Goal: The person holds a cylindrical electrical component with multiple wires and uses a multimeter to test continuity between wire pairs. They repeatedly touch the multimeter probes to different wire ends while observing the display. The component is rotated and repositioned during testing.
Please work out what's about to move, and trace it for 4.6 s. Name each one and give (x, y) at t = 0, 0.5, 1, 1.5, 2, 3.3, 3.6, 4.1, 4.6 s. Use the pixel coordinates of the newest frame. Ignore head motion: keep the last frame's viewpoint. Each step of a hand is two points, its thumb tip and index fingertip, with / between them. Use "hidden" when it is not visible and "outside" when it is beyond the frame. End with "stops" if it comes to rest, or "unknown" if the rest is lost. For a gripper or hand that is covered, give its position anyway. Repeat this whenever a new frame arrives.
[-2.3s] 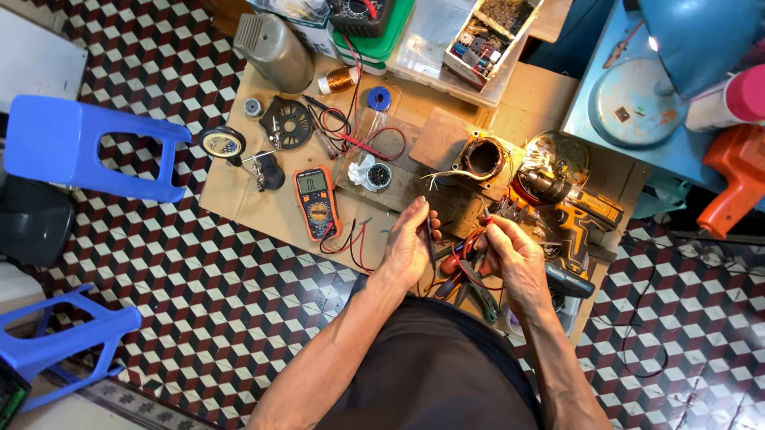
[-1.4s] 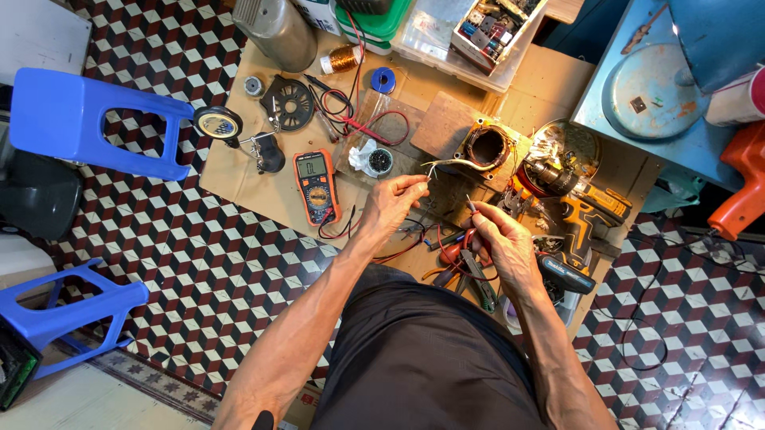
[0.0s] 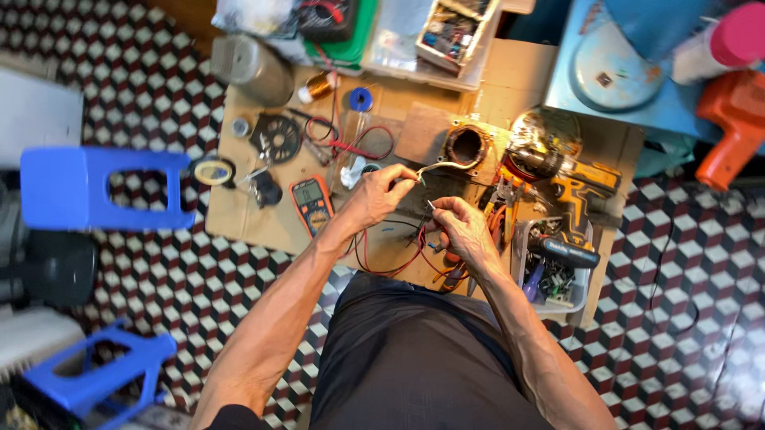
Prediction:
red multimeter probe: (438, 219) (395, 229) (390, 219) (382, 214) (382, 220) (383, 216) (393, 212) (397, 212) (400, 210)
black multimeter probe: (394, 184) (365, 181) (364, 182) (362, 173) (360, 169) (363, 167) (369, 172) (368, 184) (366, 183)
left hand: (409, 183)/(412, 179) (381, 182)/(389, 185) (380, 180)/(388, 183) (376, 174)/(383, 171) (372, 170)/(378, 169) (377, 167)/(385, 168) (384, 170)/(391, 169) (375, 179)/(382, 175) (374, 179)/(380, 175)
right hand: (438, 210)/(432, 208) (393, 207)/(391, 196) (388, 196)/(386, 190) (380, 189)/(383, 179) (382, 199)/(385, 190) (382, 193)/(387, 180) (394, 196)/(398, 185) stops

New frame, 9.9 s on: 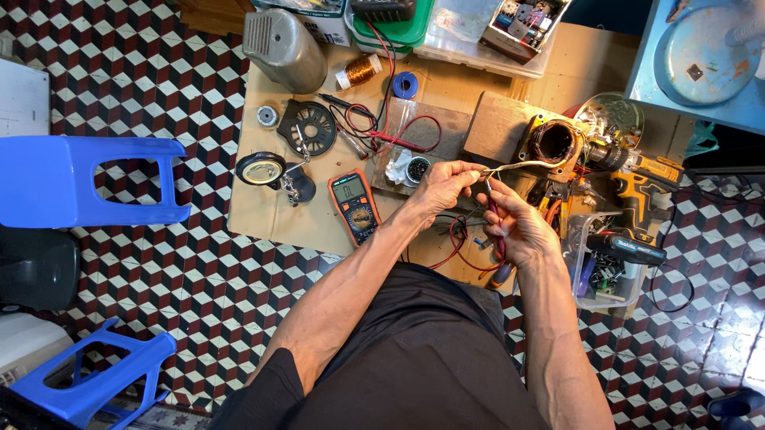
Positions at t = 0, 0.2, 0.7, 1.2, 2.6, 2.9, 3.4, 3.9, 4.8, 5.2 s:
red multimeter probe: (495, 211) (496, 212) (502, 216) (514, 222) (519, 202) (514, 202) (515, 243) (512, 242) (488, 244) (489, 248)
black multimeter probe: (461, 177) (462, 177) (465, 183) (469, 184) (468, 182) (465, 185) (481, 232) (474, 233) (448, 238) (449, 237)
left hand: (477, 176)/(484, 171) (476, 176)/(483, 172) (477, 178)/(482, 178) (479, 181)/(485, 182) (481, 177)/(482, 176) (475, 180)/(480, 179) (487, 212)/(492, 204) (477, 219)/(485, 209) (463, 225)/(466, 220) (466, 225)/(470, 221)
right hand: (496, 194)/(489, 179) (495, 194)/(488, 178) (501, 199)/(495, 184) (514, 203)/(506, 189) (519, 195)/(513, 181) (513, 192)/(507, 176) (512, 230)/(496, 214) (507, 225)/(488, 215) (476, 226)/(462, 220) (479, 230)/(466, 221)

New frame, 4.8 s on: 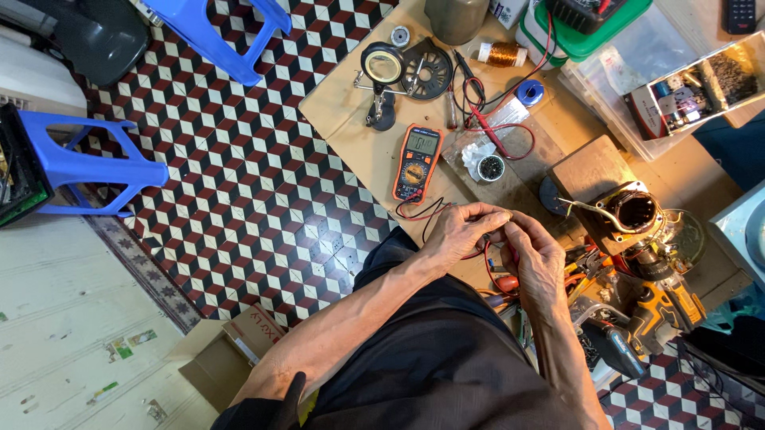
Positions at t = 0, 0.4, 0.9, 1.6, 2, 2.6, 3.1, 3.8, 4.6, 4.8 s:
red multimeter probe: (512, 247) (510, 252) (516, 257) (514, 258) (507, 258) (400, 259) (350, 225) (350, 223) (407, 237) (449, 260)
black multimeter probe: (480, 222) (482, 222) (493, 226) (488, 222) (482, 224) (367, 240) (322, 204) (329, 198) (400, 212) (443, 229)
orange digital multimeter: (417, 162) (417, 162) (417, 162) (417, 162) (417, 162) (414, 165) (409, 163) (408, 167) (404, 173) (404, 173)
left hand: (503, 218)/(506, 218) (506, 219)/(508, 221) (519, 225)/(519, 229) (514, 220)/(516, 221) (504, 220)/(504, 223) (375, 226)/(385, 228) (333, 190)/(343, 195) (338, 190)/(347, 197) (416, 208)/(424, 211) (461, 231)/(466, 236)
right hand: (513, 225)/(503, 216) (515, 230)/(506, 219) (527, 236)/(516, 226) (524, 232)/(511, 225) (538, 241)/(527, 234) (419, 195)/(417, 188) (403, 186)/(398, 180) (400, 200)/(396, 192) (418, 222)/(412, 215) (457, 244)/(452, 230)

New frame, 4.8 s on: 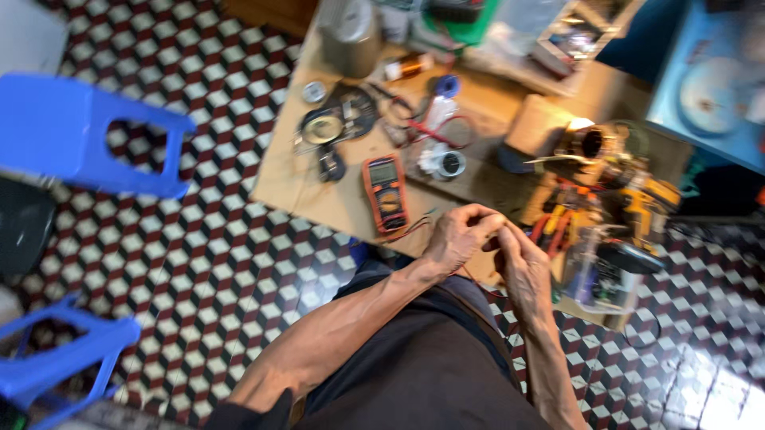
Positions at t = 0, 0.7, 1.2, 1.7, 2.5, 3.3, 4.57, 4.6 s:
red multimeter probe: (502, 247) (594, 209) (587, 206) (579, 203) (568, 206) (567, 203) (572, 205) (574, 205)
black multimeter probe: (478, 225) (524, 172) (531, 169) stops
left hand: (498, 218)/(500, 220) (544, 166)/(541, 164) (547, 172)/(545, 166) (549, 166)/(545, 160) (547, 166)/(544, 166) (549, 166)/(546, 164) (542, 165)/(540, 165) (541, 166)/(539, 165)
right hand: (504, 230)/(487, 221) (599, 194)/(586, 181) (589, 192)/(576, 181) (581, 189)/(569, 179) (570, 186)/(559, 176) stops

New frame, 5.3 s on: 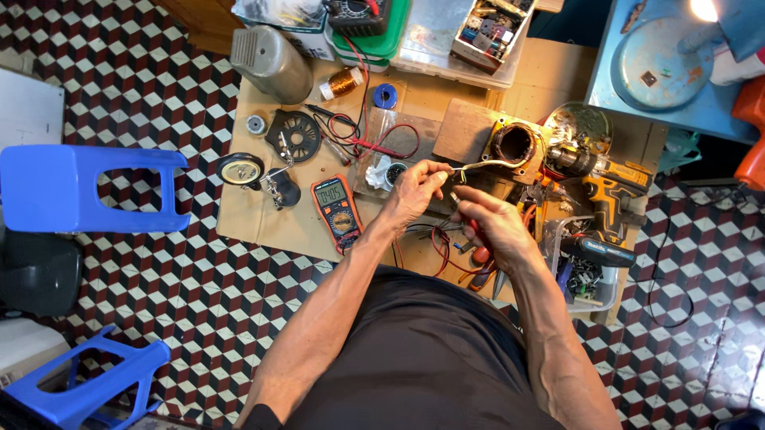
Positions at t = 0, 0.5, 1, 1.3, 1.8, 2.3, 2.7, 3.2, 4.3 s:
red multimeter probe: (470, 219) (477, 226) (474, 226) (467, 215) (467, 209) (467, 206) (465, 203) (473, 198) (466, 197)
right hand: (464, 206)/(457, 190) (471, 210)/(464, 197) (467, 212)/(464, 197) (461, 199)/(454, 187) (461, 189)/(456, 179) (460, 189)/(455, 179) (459, 185)/(454, 174) stops

